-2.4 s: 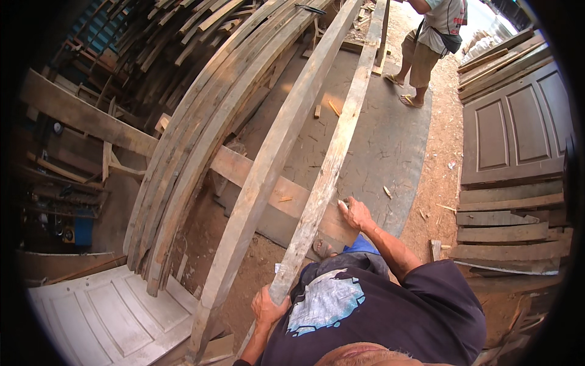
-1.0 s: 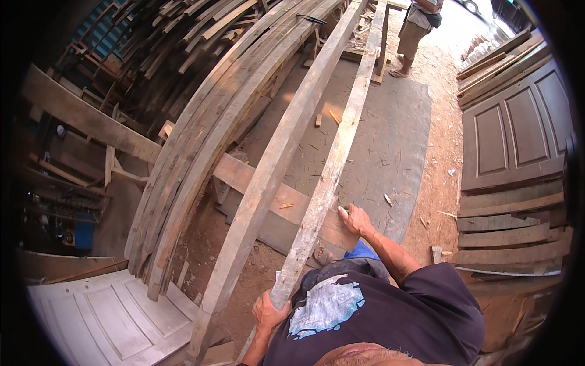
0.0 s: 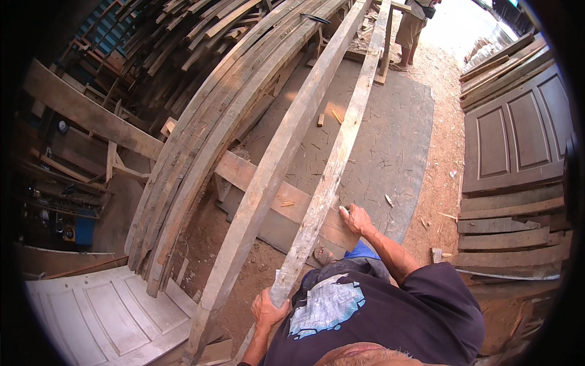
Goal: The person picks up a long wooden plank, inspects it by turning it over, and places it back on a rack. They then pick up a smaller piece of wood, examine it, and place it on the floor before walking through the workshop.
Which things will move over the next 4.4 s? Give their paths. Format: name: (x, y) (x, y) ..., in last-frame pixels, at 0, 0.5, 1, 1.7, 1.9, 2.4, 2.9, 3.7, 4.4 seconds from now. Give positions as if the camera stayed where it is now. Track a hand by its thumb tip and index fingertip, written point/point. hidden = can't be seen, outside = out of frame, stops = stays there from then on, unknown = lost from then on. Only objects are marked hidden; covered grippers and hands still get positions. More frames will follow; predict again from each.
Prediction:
long weathered wooden beam: (327, 185) (327, 184) (327, 185) (327, 185) (327, 185) (327, 185) (327, 185) (323, 201) (325, 201)

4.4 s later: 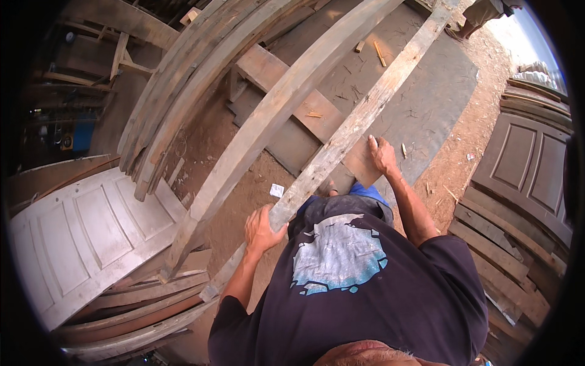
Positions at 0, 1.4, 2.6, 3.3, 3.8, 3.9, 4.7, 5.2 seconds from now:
long weathered wooden beam: (355, 125) (351, 132) (352, 125) (358, 121) (359, 121) (359, 120) (357, 124) (339, 137)
left hand: (284, 224)/(272, 206) (307, 205)/(290, 176) (319, 189)/(316, 169) (318, 187)/(315, 168) (316, 187)/(314, 168) (316, 187)/(314, 168) (321, 185)/(318, 166) (325, 180)/(317, 161)
right hand: (371, 136)/(376, 145) (372, 136)/(378, 145) (371, 131)/(378, 138) (371, 132)/(377, 137) (369, 132)/(376, 139) (370, 133)/(376, 139) (375, 129)/(382, 134) (375, 123)/(380, 132)

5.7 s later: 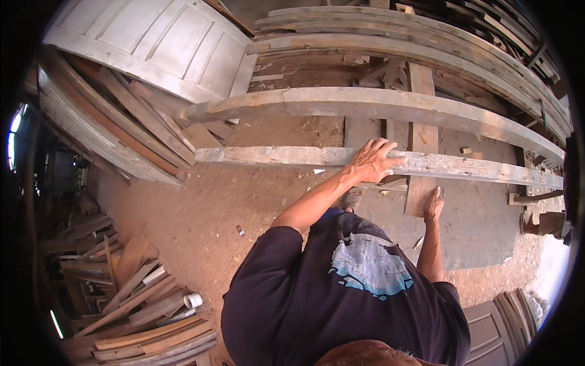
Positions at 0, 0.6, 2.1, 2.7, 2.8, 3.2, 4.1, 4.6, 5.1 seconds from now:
long weathered wooden beam: (419, 165) (418, 158) (295, 152) (306, 157) (303, 154) (317, 156) (317, 156) (340, 156) (341, 162)
left hand: (390, 173)/(404, 160) (392, 168)/(401, 155) (267, 236)/(268, 239) (234, 218)/(237, 221) (229, 211)/(230, 211) (190, 126)/(182, 116) (217, 121)/(224, 107) (219, 123)/(227, 108) (221, 121)/(229, 105)
right hand: (437, 186)/(430, 199) (437, 182)/(431, 191) (210, 152)/(215, 145) (202, 162)/(209, 156) (202, 159)/(209, 154) (211, 134)/(220, 129) (241, 137)/(250, 140) (252, 156)/(260, 174) (257, 155)/(266, 174)

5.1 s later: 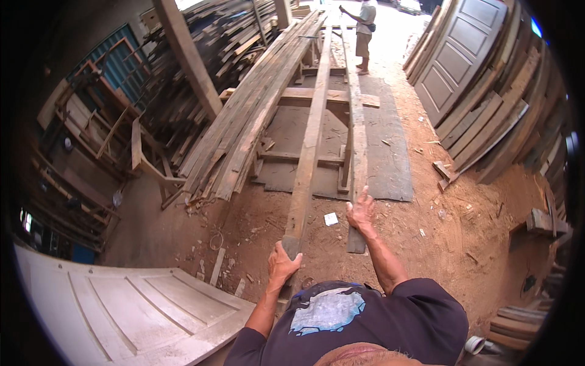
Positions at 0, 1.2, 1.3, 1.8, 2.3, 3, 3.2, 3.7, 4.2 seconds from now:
left hand: (300, 255)/(280, 243) (299, 253)/(279, 244) (301, 253)/(281, 243) (299, 277)/(278, 256) (299, 271)/(281, 250) stops
right hand: (348, 205)/(369, 187) (347, 201)/(368, 186) (350, 199)/(371, 187) (351, 211)/(371, 206) stops

